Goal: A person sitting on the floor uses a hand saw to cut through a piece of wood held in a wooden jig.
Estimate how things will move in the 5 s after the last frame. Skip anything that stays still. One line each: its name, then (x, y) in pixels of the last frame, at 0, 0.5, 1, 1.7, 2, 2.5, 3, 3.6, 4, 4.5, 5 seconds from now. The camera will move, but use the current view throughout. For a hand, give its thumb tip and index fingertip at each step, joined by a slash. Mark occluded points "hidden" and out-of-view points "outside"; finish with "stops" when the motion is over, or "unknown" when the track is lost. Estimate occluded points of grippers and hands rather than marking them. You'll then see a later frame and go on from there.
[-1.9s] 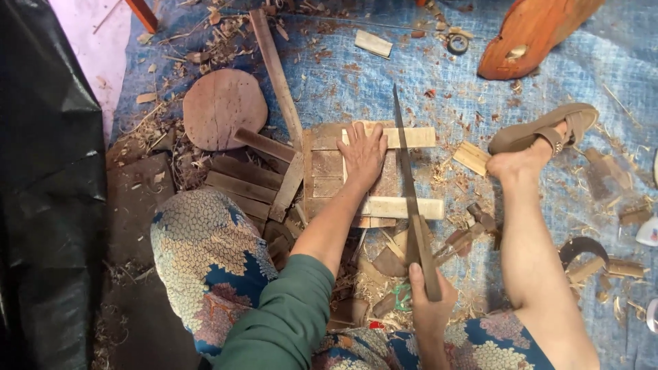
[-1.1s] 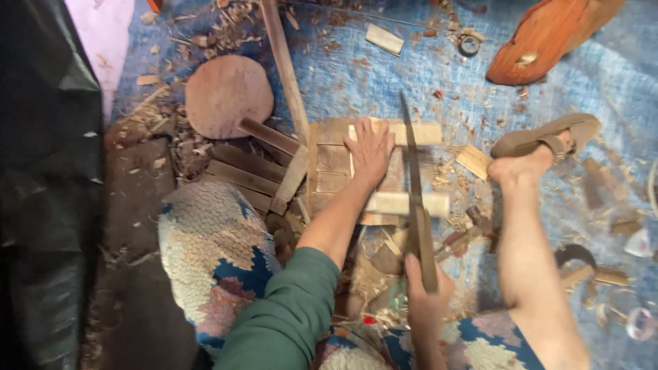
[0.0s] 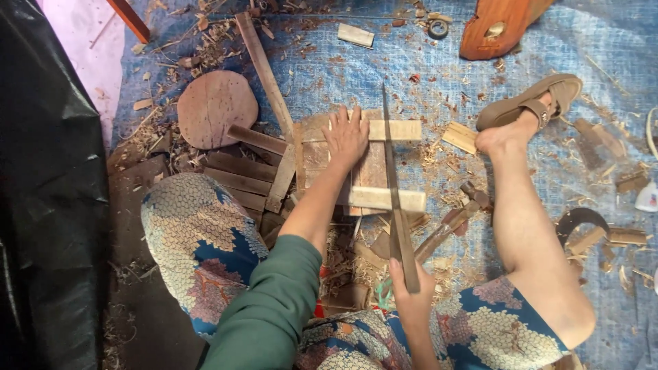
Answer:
hand saw with wooden handle: (396, 203) (400, 207) (406, 205) (422, 188) (410, 204) (403, 213) (399, 208) (400, 210) (399, 206) (393, 164) (392, 151)
left hand: (364, 120)/(357, 110) (346, 138)/(331, 121) (363, 169)/(333, 143) (364, 171)/(335, 143) (362, 169)/(333, 142) (367, 163)/(346, 140) (376, 131)/(367, 134) (377, 137)/(370, 133) (376, 138)/(368, 137) stops
right hand: (392, 264)/(391, 277) (395, 272)/(393, 280) (411, 269)/(409, 282) (457, 206)/(447, 200) (416, 256)/(419, 253) (402, 277)/(402, 286) (396, 273)/(395, 284) (407, 279)/(405, 294) (406, 274)/(403, 286) (397, 209)/(398, 238) (393, 202)/(391, 219)

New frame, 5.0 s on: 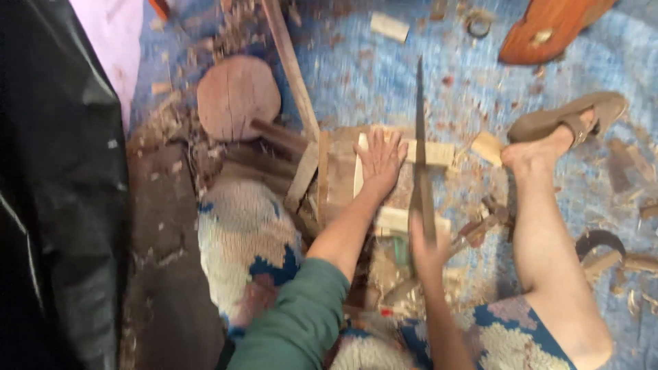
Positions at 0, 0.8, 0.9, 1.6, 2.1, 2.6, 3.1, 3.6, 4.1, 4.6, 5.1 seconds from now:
hand saw with wooden handle: (422, 164) (419, 164) (417, 214) (416, 183) (417, 220) (417, 195) (418, 162) (415, 172) (410, 219) (409, 220) (415, 186)
right hand: (417, 220)/(412, 236) (411, 230)/(410, 242) (412, 286)/(410, 300) (410, 239)/(406, 255) (411, 292)/(409, 300) (413, 262)/(409, 266) (410, 211)/(407, 233) (405, 231)/(404, 244) (400, 282)/(397, 290) (403, 227)/(401, 226) (401, 242)/(398, 246)

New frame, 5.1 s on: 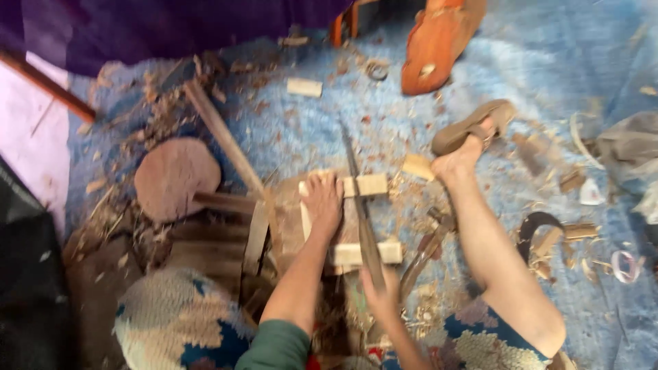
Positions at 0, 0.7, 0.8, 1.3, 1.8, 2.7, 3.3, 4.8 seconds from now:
hand saw with wooden handle: (363, 216) (368, 242) (364, 218) (356, 189) (355, 191) (379, 250) stops
left hand: (341, 183)/(333, 179) (341, 180)/(333, 183) (340, 179)/(334, 183) (340, 178)/(334, 180) (338, 179)/(330, 177) (319, 214)/(309, 197) (339, 238)/(309, 220) (334, 230)/(305, 217)
right hand: (364, 273)/(363, 277) (367, 309)/(370, 326) (370, 273)/(373, 287) (361, 244)/(362, 254) (361, 248)/(364, 259) (380, 312)/(383, 333) stops

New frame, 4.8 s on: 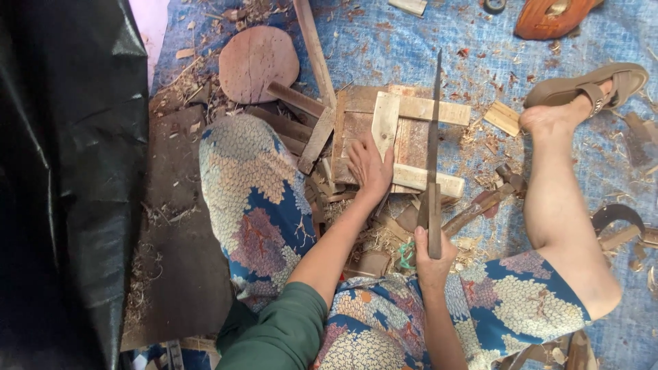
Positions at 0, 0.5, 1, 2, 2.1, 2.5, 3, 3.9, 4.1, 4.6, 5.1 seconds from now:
hand saw with wooden handle: (432, 173) (428, 171) (428, 164) (429, 134) (429, 112) (428, 113) (427, 151) (432, 166) (434, 162) (443, 158) (441, 159)
left hand: (392, 149)/(369, 129) (411, 116)/(404, 95) (408, 108)/(400, 100) (409, 104)/(402, 104) (409, 102)/(403, 103) (407, 106)/(402, 105) (406, 103)/(399, 100) (410, 109)/(405, 99) (410, 111)/(404, 101) (379, 107)/(380, 88) (405, 131)/(375, 96)
right hand: (417, 226)/(415, 243) (418, 233)/(416, 241) (419, 223)/(418, 232) (426, 175)/(421, 203) (424, 158)/(420, 179) (420, 163)/(419, 177) (418, 207)/(414, 219) (424, 237)/(427, 233) (433, 233)/(439, 219) (446, 225)/(447, 215) (441, 226)/(443, 217)

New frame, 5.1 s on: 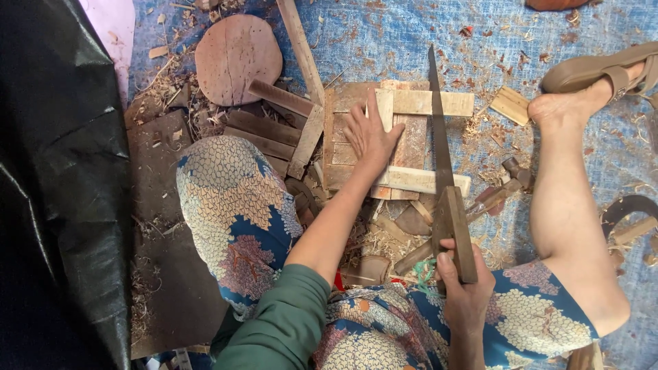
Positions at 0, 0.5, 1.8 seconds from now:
hand saw with wooden handle: (444, 178) (440, 178) (436, 162)
left hand: (404, 124)/(369, 85) (394, 125)/(363, 97) (409, 93)/(402, 86)
right hand: (441, 256)/(444, 244) (435, 254)/(436, 248) (440, 233)/(436, 239)

